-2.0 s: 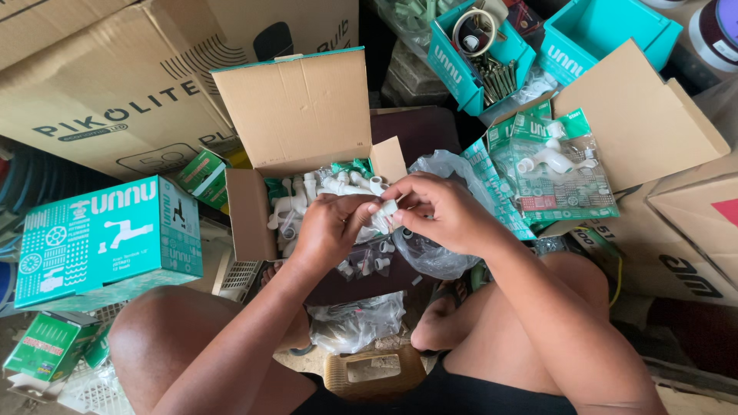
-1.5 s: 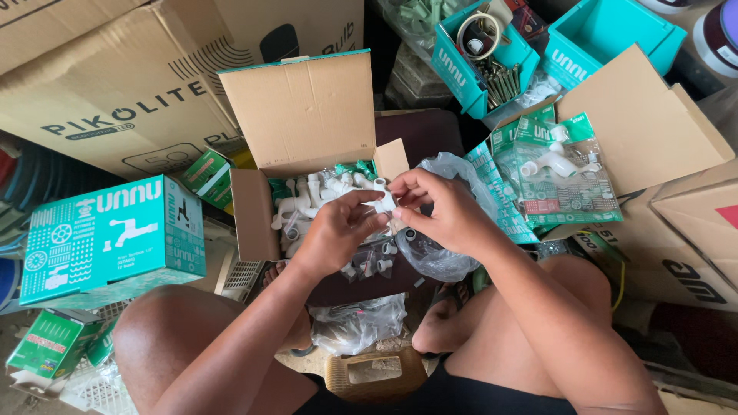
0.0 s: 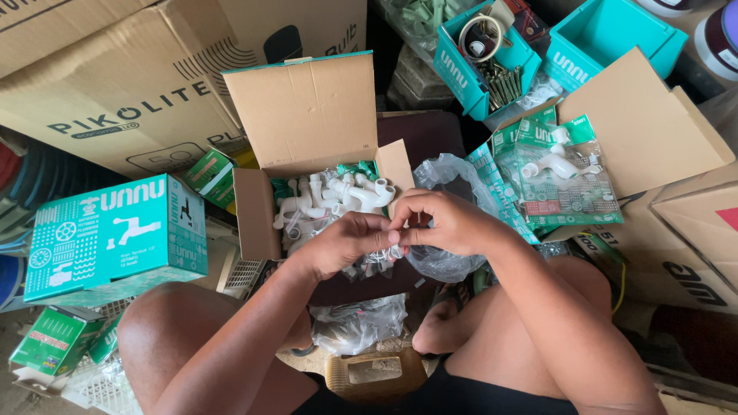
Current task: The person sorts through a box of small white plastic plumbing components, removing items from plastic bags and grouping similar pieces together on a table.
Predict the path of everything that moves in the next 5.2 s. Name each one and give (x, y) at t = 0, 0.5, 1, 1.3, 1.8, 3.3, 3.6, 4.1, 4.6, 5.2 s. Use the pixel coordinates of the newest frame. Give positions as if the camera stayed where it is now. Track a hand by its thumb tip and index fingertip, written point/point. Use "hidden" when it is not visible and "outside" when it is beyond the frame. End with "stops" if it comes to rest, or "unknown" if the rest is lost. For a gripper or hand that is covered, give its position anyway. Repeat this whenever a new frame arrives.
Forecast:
small clear zip bag with white fitting: (390, 240) (387, 222) (384, 205) (400, 185) (394, 197) (390, 216) stops
left hand: (404, 234)/(408, 237) (402, 224)/(400, 210) (378, 191)/(382, 188) (373, 201)/(376, 203) (388, 207)/(382, 184) (381, 209)/(381, 208) (379, 211)/(381, 209) (382, 215)/(382, 213) stops
right hand: (391, 240)/(396, 236) (397, 221)/(397, 196) (398, 207)/(396, 205) (418, 191)/(416, 192) (409, 203)/(408, 204) (405, 205)/(407, 207) (404, 208)/(405, 208) stops

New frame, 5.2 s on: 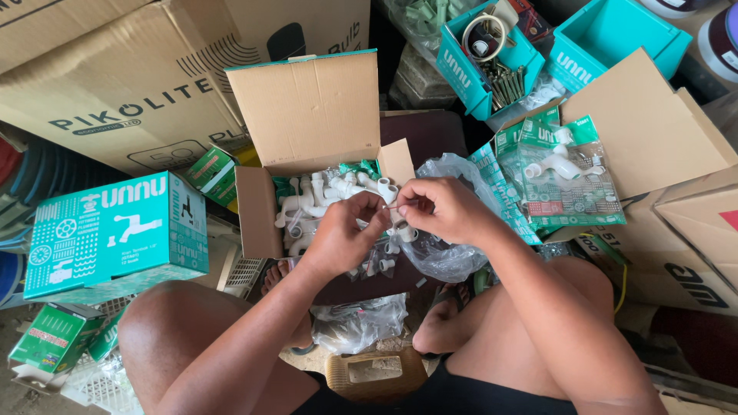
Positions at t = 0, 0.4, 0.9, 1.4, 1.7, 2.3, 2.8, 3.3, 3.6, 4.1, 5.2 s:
small clear zip bag with white fitting: (391, 217) (378, 196) (379, 199) hidden hidden hidden hidden (306, 214) stops
small clear zip bag with red strip: hidden hidden hidden hidden hidden hidden (446, 183) (408, 191) (403, 190) (407, 192) (422, 186)
left hand: (386, 213)/(386, 216) (360, 190)/(367, 194) (356, 190)/(359, 191) (309, 214)/(305, 214) (325, 208)/(314, 197) (359, 205)/(348, 192) (366, 205)/(359, 191) (404, 212)/(397, 206) (392, 199)/(387, 198) (393, 206)/(383, 182) (391, 183)/(389, 189)
right hand: (403, 211)/(406, 211) (430, 184)/(427, 187) (406, 213)/(407, 222) (444, 198)/(442, 194) (455, 198)/(453, 194) (422, 202)/(422, 195) (441, 199)/(444, 177) (405, 200)/(405, 195) (414, 191)/(403, 178) (418, 188)/(415, 191) (432, 184)/(426, 184)

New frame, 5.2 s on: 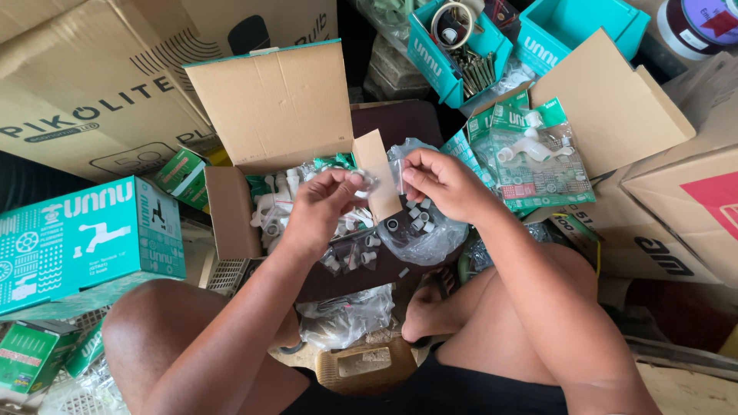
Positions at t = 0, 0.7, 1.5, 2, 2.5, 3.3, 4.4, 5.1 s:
small clear zip bag with red strip: (394, 176) (384, 190) (365, 192) (367, 193) (365, 198) (358, 186) (361, 193) (360, 192)
white plastic hose connector: hidden hidden hidden hidden hidden (420, 160) (394, 175) (387, 179)
white connector with black washer: hidden hidden hidden hidden hidden (441, 175) hidden (419, 179)
left hand: (361, 175)/(361, 181) (392, 196)/(385, 198) (358, 188)/(360, 189) (362, 190)/(363, 192) (365, 199)/(361, 193) (349, 177)/(361, 187) (363, 185)/(364, 189) (369, 196)/(359, 192)
right hand: (404, 173)/(399, 174) (395, 188)/(392, 179) (413, 190)/(416, 164) (419, 180)/(428, 172) (417, 180)/(422, 177) (432, 172)/(410, 155) (395, 178)/(389, 166) (390, 174)/(391, 170)

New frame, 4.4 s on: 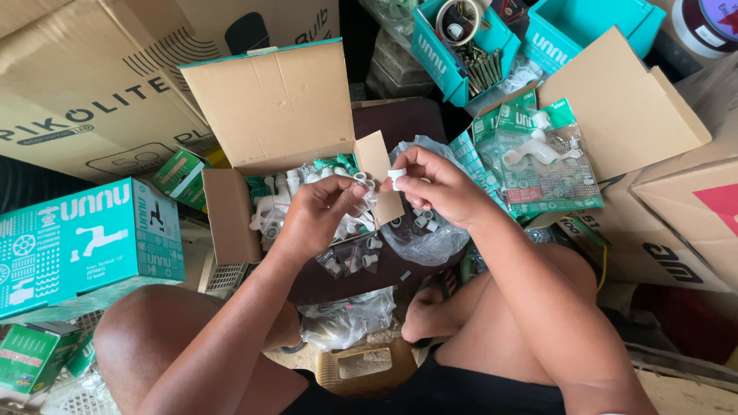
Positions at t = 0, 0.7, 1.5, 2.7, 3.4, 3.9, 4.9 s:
white plastic hose connector: (397, 179) (389, 183) (377, 187) (373, 189) (368, 192) stops
left hand: (365, 190)/(366, 193) (370, 201)/(361, 196) (371, 195)/(369, 206) (362, 185)/(368, 222) (377, 208)/(366, 220) (373, 194)/(380, 212) (356, 183)/(377, 207)
right hand: (398, 182)/(392, 170) (393, 178)/(394, 174) (387, 191)/(387, 182) (385, 186)/(383, 184) (381, 189)/(381, 188) (382, 188)/(381, 189) (374, 198)/(380, 194)

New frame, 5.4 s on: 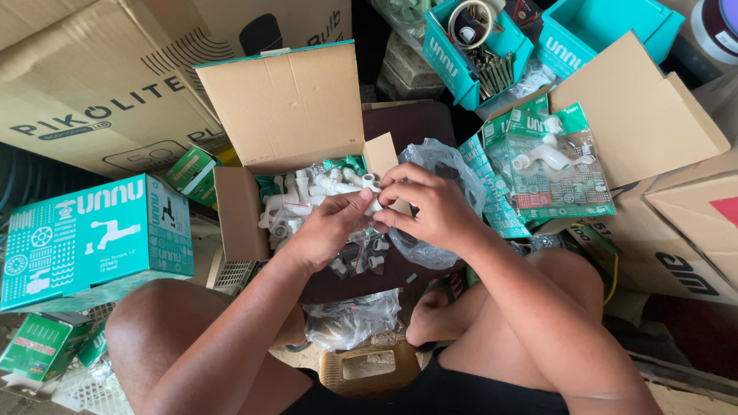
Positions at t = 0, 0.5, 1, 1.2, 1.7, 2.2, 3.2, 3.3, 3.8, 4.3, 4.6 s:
small clear zip bag with red strip: (369, 216) (371, 206) (372, 203) (375, 201) (372, 199) (370, 191) (371, 207) (372, 208) (374, 216) (380, 215) (383, 218)
white plastic hose connector: (375, 204) (373, 199) (373, 195) (375, 194) (375, 193) (375, 186) (377, 201) (378, 201) (377, 208) (382, 215) (385, 223)
left hand: (375, 187)/(392, 209) (374, 194)/(387, 209) (381, 198)/(387, 203) (378, 204)/(383, 203) (372, 191)/(380, 191) (370, 184)/(382, 181) (378, 190)/(390, 192) (379, 191)/(389, 194) (388, 202)/(397, 199) (390, 203)/(402, 201) (389, 208)/(399, 205)
right hand: (378, 210)/(384, 206) (383, 204)/(385, 201) (385, 194)/(386, 195) (389, 190)/(392, 194) (382, 199)/(386, 194) (386, 189)/(390, 189) (382, 209)/(379, 185) (382, 210)/(377, 186) (384, 218)/(390, 202) (389, 206)/(394, 206) (391, 211)/(399, 209)

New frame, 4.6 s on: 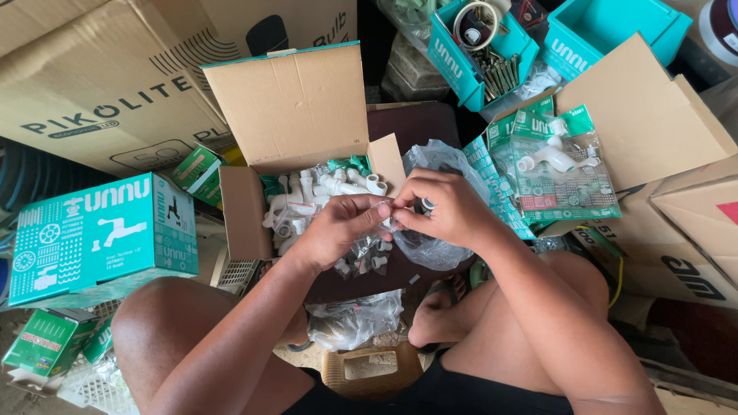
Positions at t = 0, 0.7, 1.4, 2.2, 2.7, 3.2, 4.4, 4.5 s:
small clear zip bag with red strip: (386, 218) (377, 204) (383, 198) (381, 192) (380, 188) (385, 189) (381, 195) (381, 196)
white plastic hose connector: (389, 222) (386, 216) (385, 209) (377, 197) (370, 199) (379, 198) (379, 205) (378, 205)
white connector with black washer: (427, 204) (423, 206) (429, 194) (426, 199) (433, 190) (436, 192) (424, 198) (425, 197)
left hand: (393, 208)/(402, 205) (388, 200)/(391, 185) (387, 194)/(391, 193) (382, 191)/(380, 194) (391, 205)/(386, 188) (384, 193)/(384, 185) (378, 190)/(375, 189) (376, 189)/(375, 191)
right hand: (395, 211)/(403, 209) (387, 217)/(388, 211) (396, 203)/(401, 196) (395, 202)/(394, 200) (402, 187)/(399, 191) (407, 189)/(407, 191) (395, 193)/(395, 192) (395, 193)/(395, 193)

